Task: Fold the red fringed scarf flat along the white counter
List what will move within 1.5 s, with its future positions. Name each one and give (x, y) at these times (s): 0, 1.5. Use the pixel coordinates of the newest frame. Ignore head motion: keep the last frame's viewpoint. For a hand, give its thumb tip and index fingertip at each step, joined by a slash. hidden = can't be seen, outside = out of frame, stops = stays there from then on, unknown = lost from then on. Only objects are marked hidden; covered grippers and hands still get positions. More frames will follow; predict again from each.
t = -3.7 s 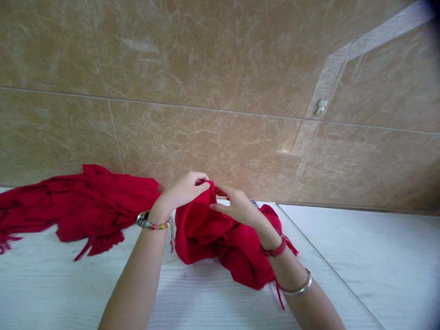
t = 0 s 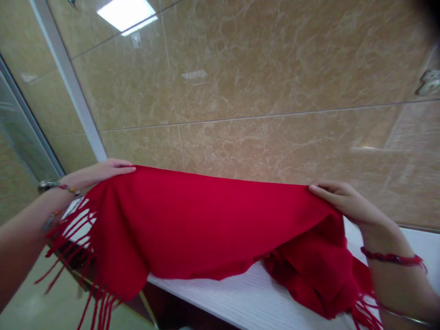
red fringed scarf: (220, 225) (197, 252)
left hand: (138, 170)/(137, 174) (214, 232)/(219, 222)
right hand: (308, 189)/(309, 197) (363, 225)/(352, 223)

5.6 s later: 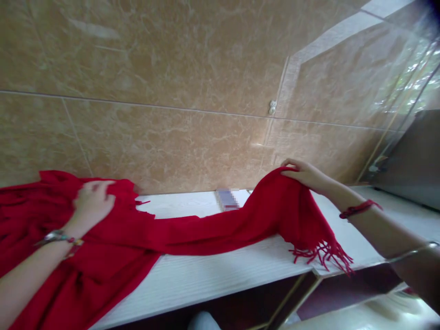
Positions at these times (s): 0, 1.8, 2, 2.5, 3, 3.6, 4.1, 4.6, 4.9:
red fringed scarf: (158, 238) (181, 251) (177, 253) (156, 259) (157, 234) stops
left hand: (126, 200)/(128, 190) (143, 186)/(143, 187) (159, 205)/(161, 208) (204, 232)/(201, 219) (214, 228)/(207, 216) unknown

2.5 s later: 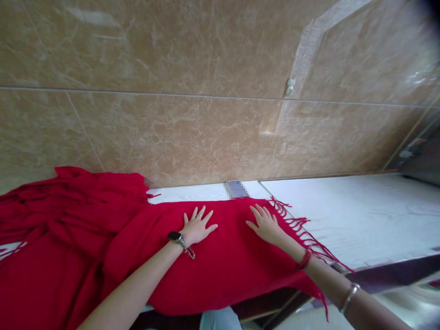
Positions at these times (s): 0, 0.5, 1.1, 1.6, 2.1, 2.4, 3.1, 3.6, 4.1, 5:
red fringed scarf: (172, 261) (172, 230) stops
left hand: (216, 226)/(212, 213) (226, 222)/(218, 211) unknown
right hand: (253, 218)/(252, 205) (256, 216)/(260, 205) (259, 205)/(259, 199) (260, 203)/(258, 197) (261, 213)/(259, 204) (277, 215)/(274, 208) (261, 193)/(261, 190) (259, 195)/(257, 191) (257, 213)/(258, 203) (279, 221)/(277, 211)

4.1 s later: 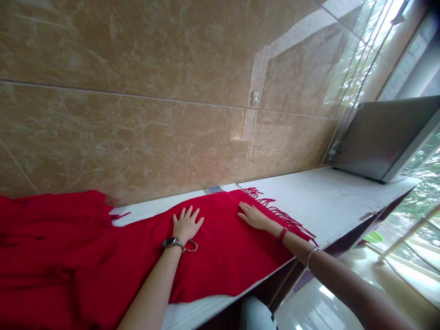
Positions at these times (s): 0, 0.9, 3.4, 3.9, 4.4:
right hand: (239, 214)/(238, 204) (259, 218)/(256, 209) (247, 197)/(243, 193) (241, 207)/(238, 199) (232, 224)/(225, 218)

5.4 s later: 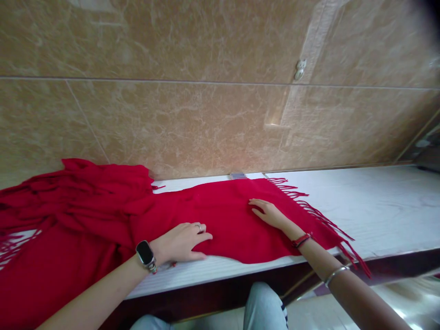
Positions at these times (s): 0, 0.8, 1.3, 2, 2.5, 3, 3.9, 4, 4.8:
red fringed scarf: (168, 220) (179, 216) (174, 224) (171, 232) (171, 228) (175, 212) (177, 225) (176, 220) (178, 213)
left hand: (204, 252)/(212, 238) (169, 228)/(192, 219) unknown
right hand: (253, 209)/(247, 204) (254, 210)/(247, 205) (253, 211)/(248, 207) (254, 211)/(248, 206) (254, 210)/(248, 207) (255, 209)/(252, 202) (263, 183)/(256, 181) unknown

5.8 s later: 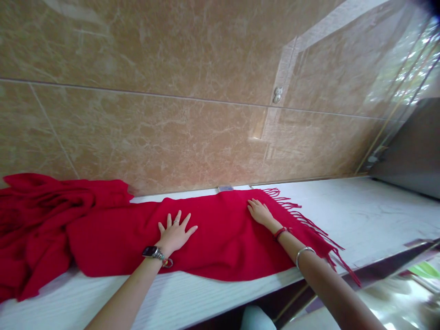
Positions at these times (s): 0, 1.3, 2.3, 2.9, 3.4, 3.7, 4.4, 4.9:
red fringed scarf: (158, 237) (158, 237) (158, 237) (160, 230) (160, 231) (163, 233) (172, 240) (172, 246)
right hand: (249, 206)/(247, 201) (244, 212)/(244, 202) (234, 247)/(227, 242) (235, 240)/(230, 237) (217, 253)/(214, 245) (224, 267)/(221, 266) (263, 263)/(243, 255) (263, 226)/(258, 222)

